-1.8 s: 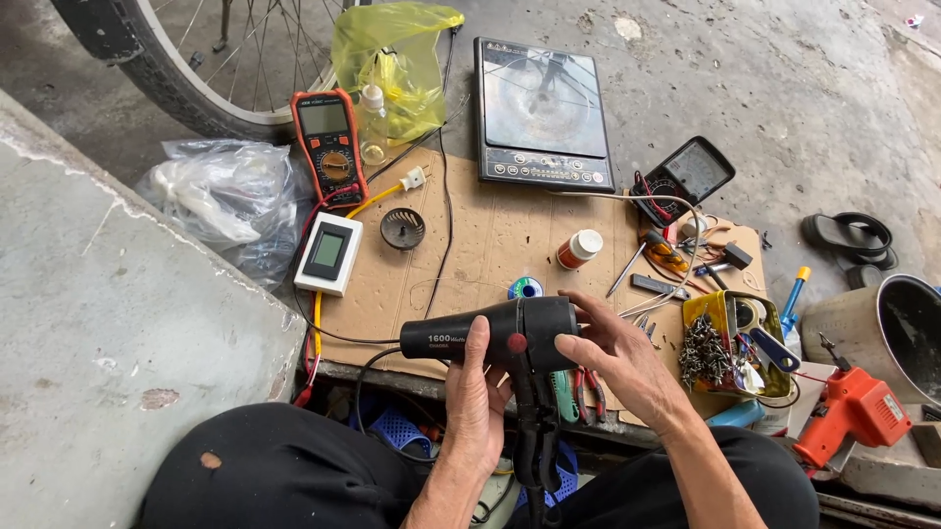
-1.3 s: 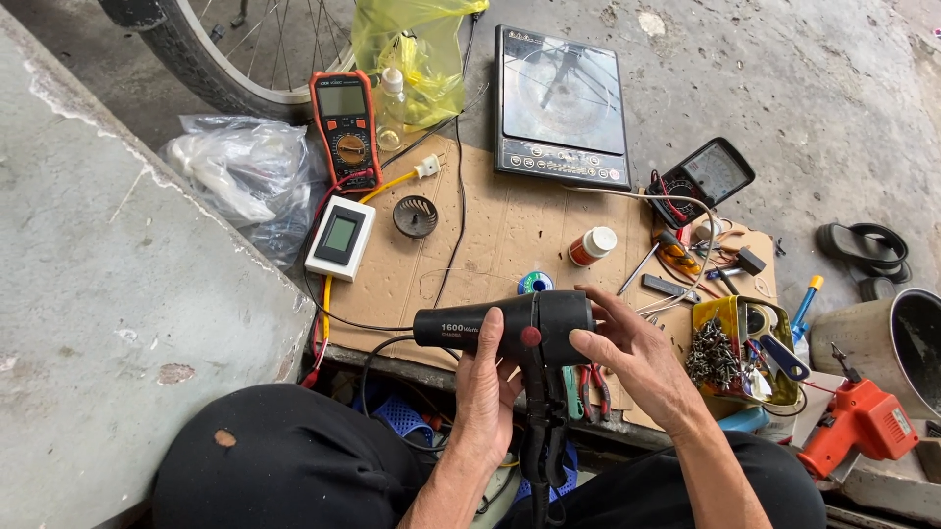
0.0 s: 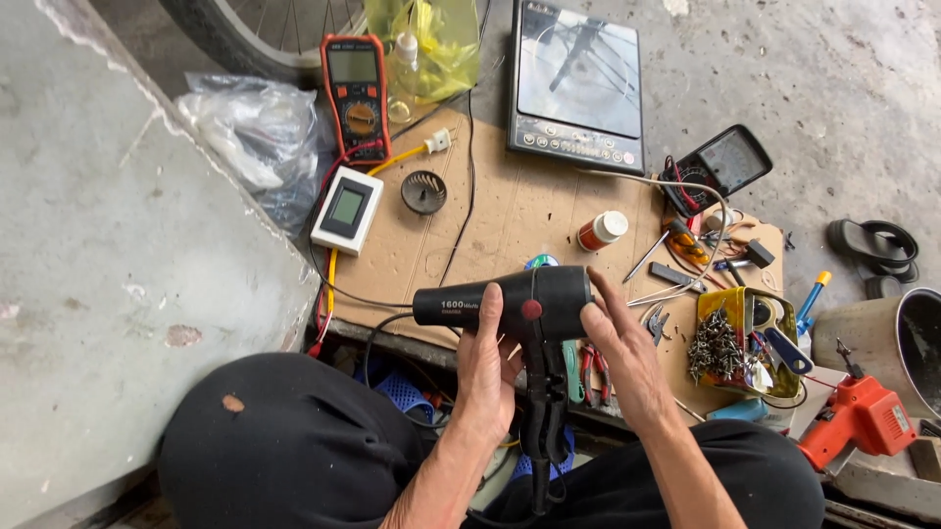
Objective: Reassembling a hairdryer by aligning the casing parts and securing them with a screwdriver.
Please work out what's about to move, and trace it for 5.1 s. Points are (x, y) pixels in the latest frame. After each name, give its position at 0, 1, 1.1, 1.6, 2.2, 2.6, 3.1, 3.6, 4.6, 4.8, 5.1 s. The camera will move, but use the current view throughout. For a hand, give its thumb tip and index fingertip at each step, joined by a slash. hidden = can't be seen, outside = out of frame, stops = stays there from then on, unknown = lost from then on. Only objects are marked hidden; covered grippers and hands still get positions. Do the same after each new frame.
black hair dryer: (526, 306) (537, 314) (539, 314) (538, 313) (530, 311) (536, 297) (525, 321) (522, 316) (532, 331) (527, 327) (536, 331)
left hand: (490, 298)/(510, 306) (507, 306)/(517, 308) (508, 306)/(523, 312) (504, 305)/(516, 312) (491, 300)/(516, 307) (484, 285)/(520, 296) (512, 306)/(546, 282) (484, 316)/(497, 305) (505, 326)/(487, 309) (500, 326)/(483, 310) (505, 331)/(494, 314)
right hand: (591, 313)/(589, 273) (592, 329)/(594, 283) (590, 330)/(596, 284) (591, 325)/(594, 281) (583, 310)/(579, 282) (582, 355)/(584, 313) (575, 427)/(544, 425) (542, 447)/(542, 406) (515, 459)/(534, 388) (567, 397)/(523, 383) (620, 311)/(562, 302)

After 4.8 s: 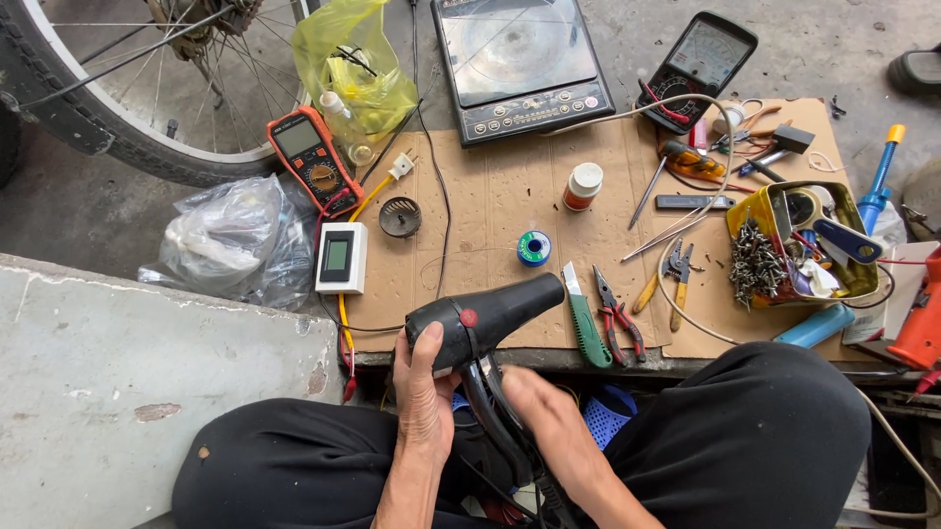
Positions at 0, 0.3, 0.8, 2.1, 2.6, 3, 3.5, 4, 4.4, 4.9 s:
black hair dryer: (472, 325) (479, 326) (488, 326) (492, 332) (490, 332) (494, 332) (496, 327) (504, 329) (526, 340) (518, 340)
left hand: (431, 335)/(433, 321) (436, 338)/(441, 322) (449, 337)/(453, 324) (487, 351)/(449, 315) (501, 338)/(439, 314) (496, 345)/(439, 316) (462, 366)/(524, 377) (526, 414)/(531, 367) (552, 421)/(534, 365) (540, 414)/(526, 356)
right hand: (510, 383)/(486, 377) (552, 281)/(513, 287) (548, 280)/(538, 278) (551, 289)/(546, 285) (542, 286)/(548, 284) (546, 286)/(550, 286) (560, 288)/(549, 284) (571, 278)/(514, 274) (557, 281)/(537, 286) (527, 295)/(500, 302)

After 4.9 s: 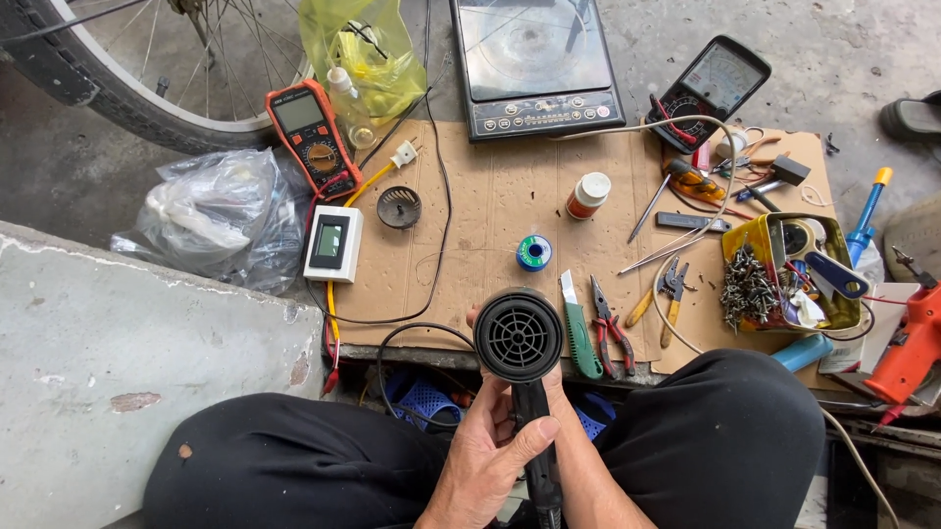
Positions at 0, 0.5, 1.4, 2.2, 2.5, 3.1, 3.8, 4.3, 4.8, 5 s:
black hair dryer: (520, 348) (527, 295) (563, 275) (596, 271) (587, 280) (574, 290) (543, 305) (527, 316) (543, 294) (543, 287)
left hand: (547, 429)/(530, 367) (549, 386)/(517, 331) (558, 389)/(532, 392) (587, 425)/(568, 397) (579, 432)/(564, 425) (612, 414)/(600, 451) (553, 407)/(576, 419) (529, 379)/(562, 419) (562, 426)/(564, 437) (570, 421)/(564, 399)
right hand: (529, 302)/(500, 306) (604, 285)/(573, 283) (617, 263)/(602, 257) (619, 342)/(563, 336) (608, 352)/(562, 365) (612, 355)/(556, 382) (586, 332)/(536, 361) (561, 340)/(531, 375) (568, 348)/(528, 369) (571, 346)/(525, 367)

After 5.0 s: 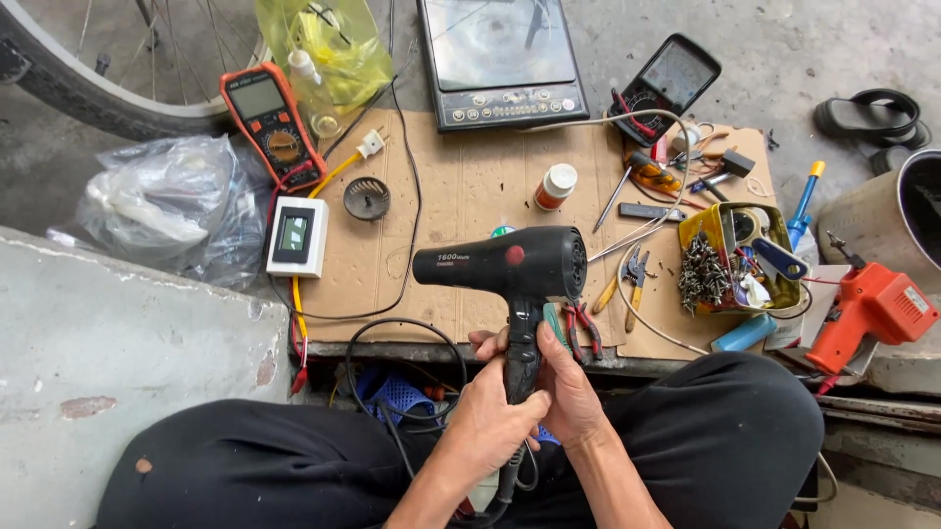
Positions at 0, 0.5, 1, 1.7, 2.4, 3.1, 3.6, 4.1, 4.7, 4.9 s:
black hair dryer: (516, 269) (537, 257) (484, 263) (489, 309) (514, 247) (483, 280) (450, 266) (451, 250) (434, 255) (440, 256)
left hand: (544, 399)/(537, 378) (552, 369)/(532, 364) (474, 326)/(427, 295) (559, 192)/(524, 126) (482, 323)/(503, 322) (523, 307)/(548, 329) (488, 286)/(519, 294) (532, 334)/(517, 364) (490, 340)/(477, 333) (486, 339)/(472, 335)
right hand: (545, 325)/(500, 348) (548, 318)/(501, 333) (484, 313)/(479, 337) (471, 305)/(465, 331) (564, 299)/(515, 318) (563, 319)/(497, 312) (503, 400)/(511, 374) (498, 385)/(510, 354) (506, 189)/(518, 178) (504, 183)/(508, 193)

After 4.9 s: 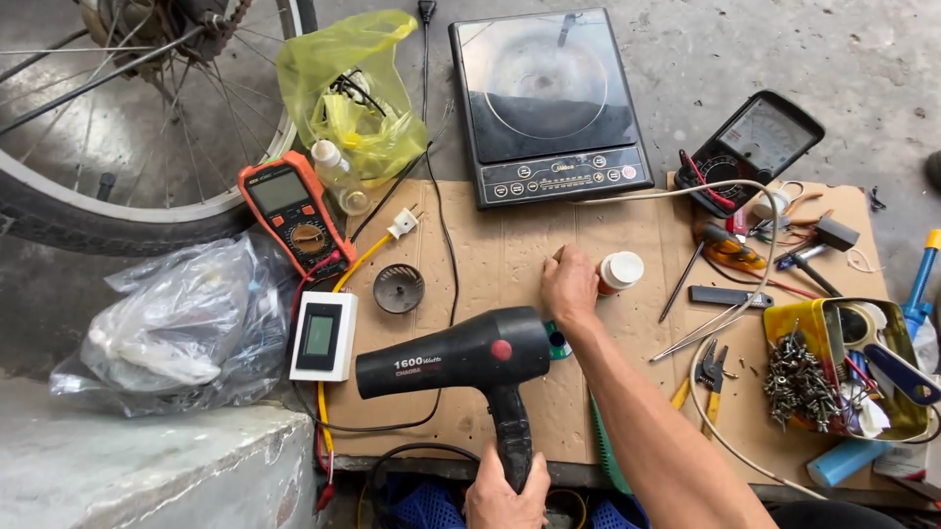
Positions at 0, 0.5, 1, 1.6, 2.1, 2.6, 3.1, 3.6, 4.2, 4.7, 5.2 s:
black hair dryer: (482, 357) (489, 358) (506, 409) (502, 417) (501, 424) (507, 424) (510, 432) (523, 422) (524, 412) (483, 388) (461, 393)
small dark screw: (556, 257) (587, 397) (543, 480) (552, 483) (542, 475) (545, 476) (549, 480) hidden hidden hidden hidden
left hand: (539, 465)/(522, 454) (551, 480)/(548, 466) outside outside outside outside outside outside outside/(592, 521) (528, 452)/(519, 481) (512, 471)/(513, 492)
right hand: (552, 261)/(557, 269) (607, 380)/(598, 356) (548, 479)/(544, 463) (554, 487)/(552, 468) (549, 480)/(545, 459) (556, 480)/(554, 464) (568, 489)/(561, 463) (558, 516)/(547, 473) (557, 492)/(549, 442) outside outside

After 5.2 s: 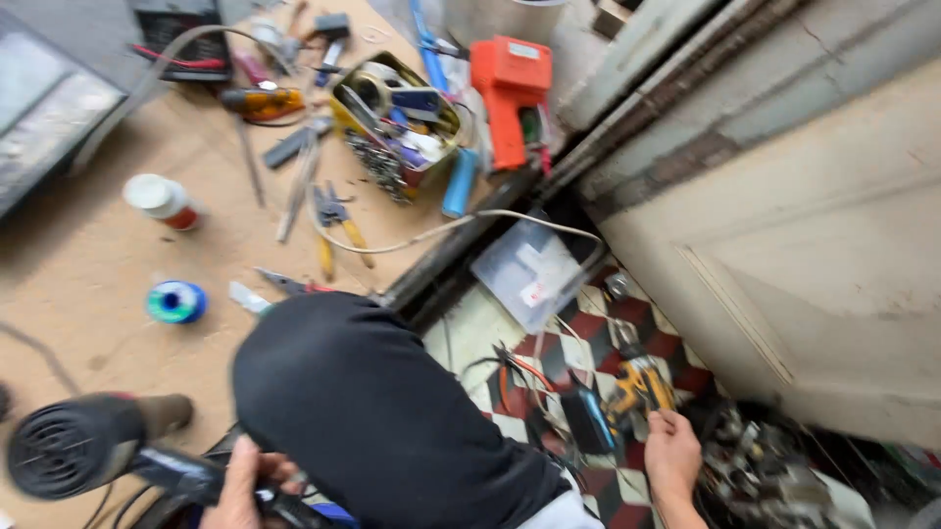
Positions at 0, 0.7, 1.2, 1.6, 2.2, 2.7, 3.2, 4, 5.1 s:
black hair dryer: (103, 445) (119, 410) (168, 399) (29, 412) (29, 441) (45, 434) (58, 424) (56, 426) (65, 420)
small dark screw: (181, 239) (181, 239) (165, 231) (178, 273) (196, 458) (205, 454) (210, 449) (202, 470) (215, 453)
left hand: (237, 445)/(263, 455) (248, 423)/(263, 432) (274, 444)/(277, 423) (195, 494)/(195, 429) (187, 523)/(182, 454) (194, 514)/(186, 447) (210, 512)/(193, 446) (204, 510)/(196, 446) (209, 504)/(202, 442)
right hand: (657, 418)/(659, 416) (185, 260)/(164, 243) (180, 256)/(176, 245) (170, 241)/(173, 233) (196, 477)/(199, 470) (206, 470)/(200, 451) (212, 463)/(206, 454) (204, 490)/(195, 472) (215, 471)/(216, 459)

